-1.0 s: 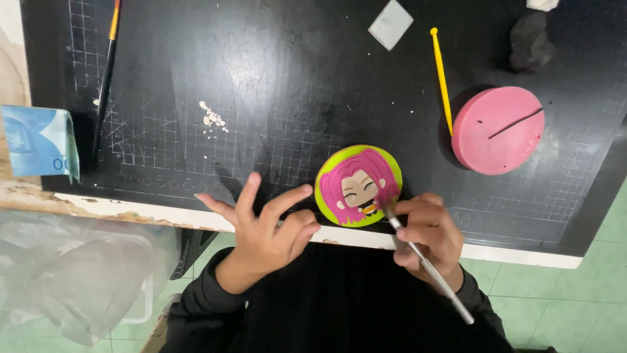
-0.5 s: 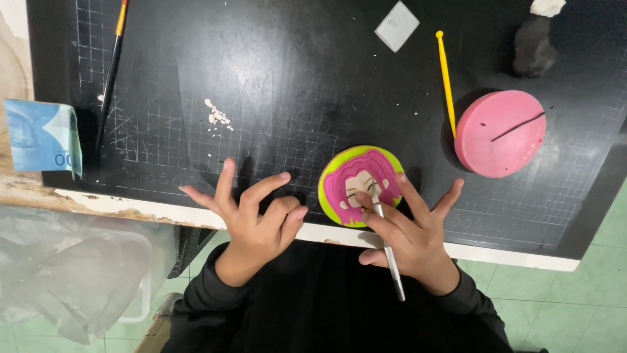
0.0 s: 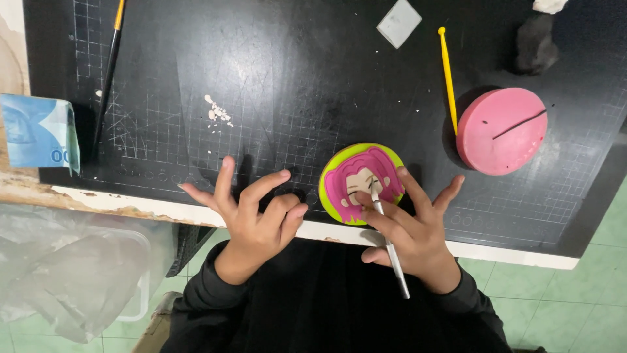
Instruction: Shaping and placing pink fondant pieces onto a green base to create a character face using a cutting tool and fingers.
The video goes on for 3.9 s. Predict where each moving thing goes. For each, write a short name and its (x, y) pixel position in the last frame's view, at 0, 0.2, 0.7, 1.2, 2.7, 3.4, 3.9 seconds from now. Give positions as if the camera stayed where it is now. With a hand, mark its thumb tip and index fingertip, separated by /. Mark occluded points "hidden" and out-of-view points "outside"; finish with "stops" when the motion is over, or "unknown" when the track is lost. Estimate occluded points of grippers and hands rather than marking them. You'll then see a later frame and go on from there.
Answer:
silver craft knife: (391, 244) (426, 240) (399, 241) (400, 243) (441, 265) (397, 258) (392, 247)
green round base with pink-haired character face: (362, 183) (362, 183) (362, 183) (362, 183) (359, 186) (368, 186) (372, 193)
left hand: (302, 209)/(291, 209) (301, 202)/(291, 207) (282, 180)/(294, 190) (279, 176)/(292, 193) (370, 235)/(346, 186) (331, 251)/(272, 196) (327, 260)/(267, 195)
right hand: (363, 262)/(362, 211) (412, 244)/(408, 215) (379, 237)/(378, 211) (376, 244)/(376, 211) (426, 259)/(405, 231) (370, 267)/(380, 240) (362, 268)/(388, 243)

